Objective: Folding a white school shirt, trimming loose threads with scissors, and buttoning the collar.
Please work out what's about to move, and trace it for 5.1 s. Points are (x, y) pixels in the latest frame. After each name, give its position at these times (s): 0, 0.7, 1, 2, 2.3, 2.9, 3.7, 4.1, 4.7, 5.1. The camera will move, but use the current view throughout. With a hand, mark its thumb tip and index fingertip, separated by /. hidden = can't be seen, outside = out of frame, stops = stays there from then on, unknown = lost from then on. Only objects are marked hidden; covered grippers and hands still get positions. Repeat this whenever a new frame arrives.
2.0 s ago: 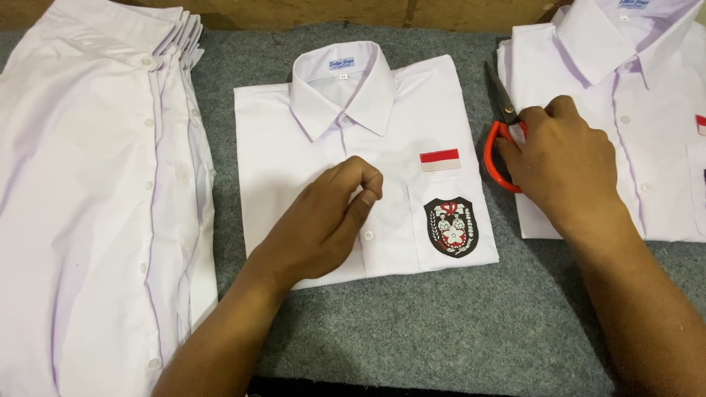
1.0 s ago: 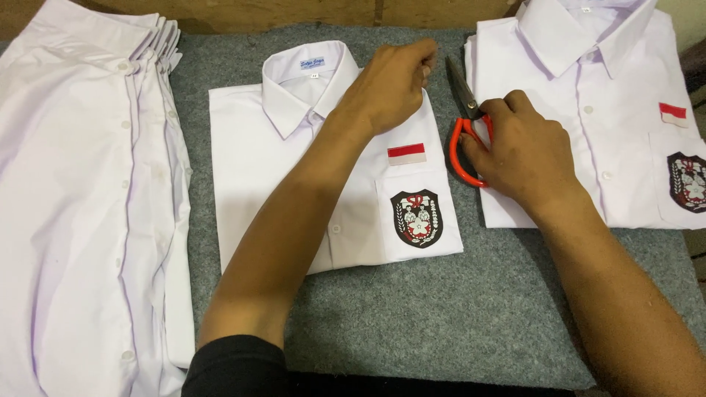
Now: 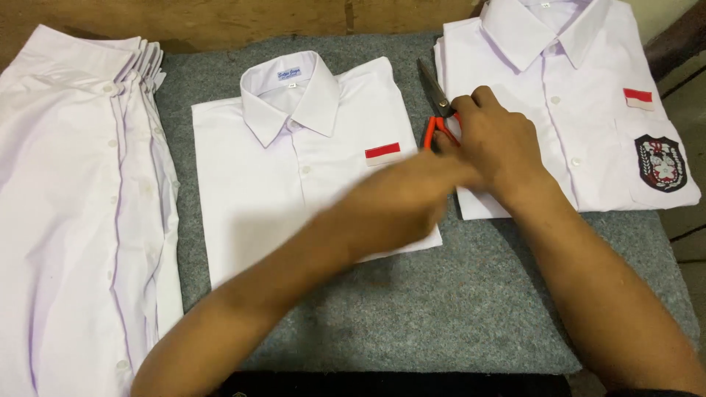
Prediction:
red-handled scissors: (442, 119) (439, 115) (440, 111) (440, 106) (435, 110) (388, 118) stops
left hand: (438, 198)/(481, 187) (392, 90)/(397, 93) (385, 64)/(391, 65) (416, 109)/(396, 63) (362, 57)/outside (194, 94)/(185, 97) (202, 106)/(201, 110) (220, 114)/(212, 73) (265, 129)/(246, 79) (278, 136)/(257, 88)
right hand: (441, 131)/(457, 114) (441, 132)/(461, 113) (442, 131)/(461, 111) (444, 127)/(460, 103) (443, 130)/(456, 109) (389, 63)/(411, 82) (391, 61)/(402, 68) (338, 73)/(330, 56) (290, 138)/(271, 100) (286, 129)/(276, 101)

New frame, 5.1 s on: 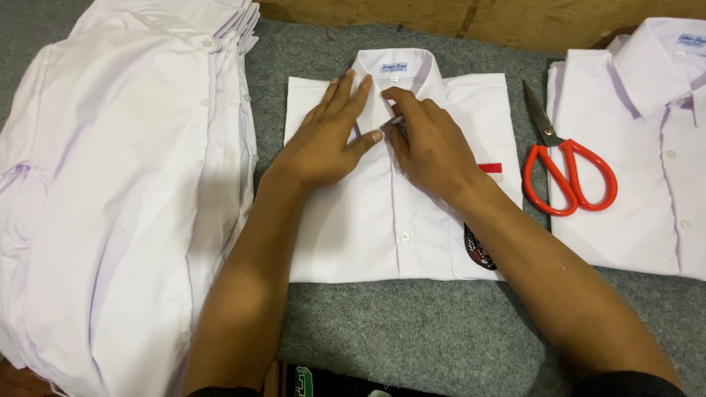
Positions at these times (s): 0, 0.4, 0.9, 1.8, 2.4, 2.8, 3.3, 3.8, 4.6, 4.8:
left hand: (379, 134)/(365, 78) (379, 144)/(350, 78) (319, 100)/(295, 68) (368, 134)/(369, 126) (369, 133)/(370, 127) (286, 101)/(274, 67) (307, 114)/(282, 128) (349, 107)/(311, 64) (292, 111)/(268, 69) (286, 111)/(285, 74)
right hand: (390, 129)/(386, 97) (395, 128)/(376, 104) (398, 126)/(381, 102) (409, 131)/(404, 104) (529, 34)/(535, 41) (500, 70)/(510, 69) (487, 90)/(504, 100) (449, 71)/(463, 59) (497, 94)/(508, 65) (498, 96)/(501, 63)

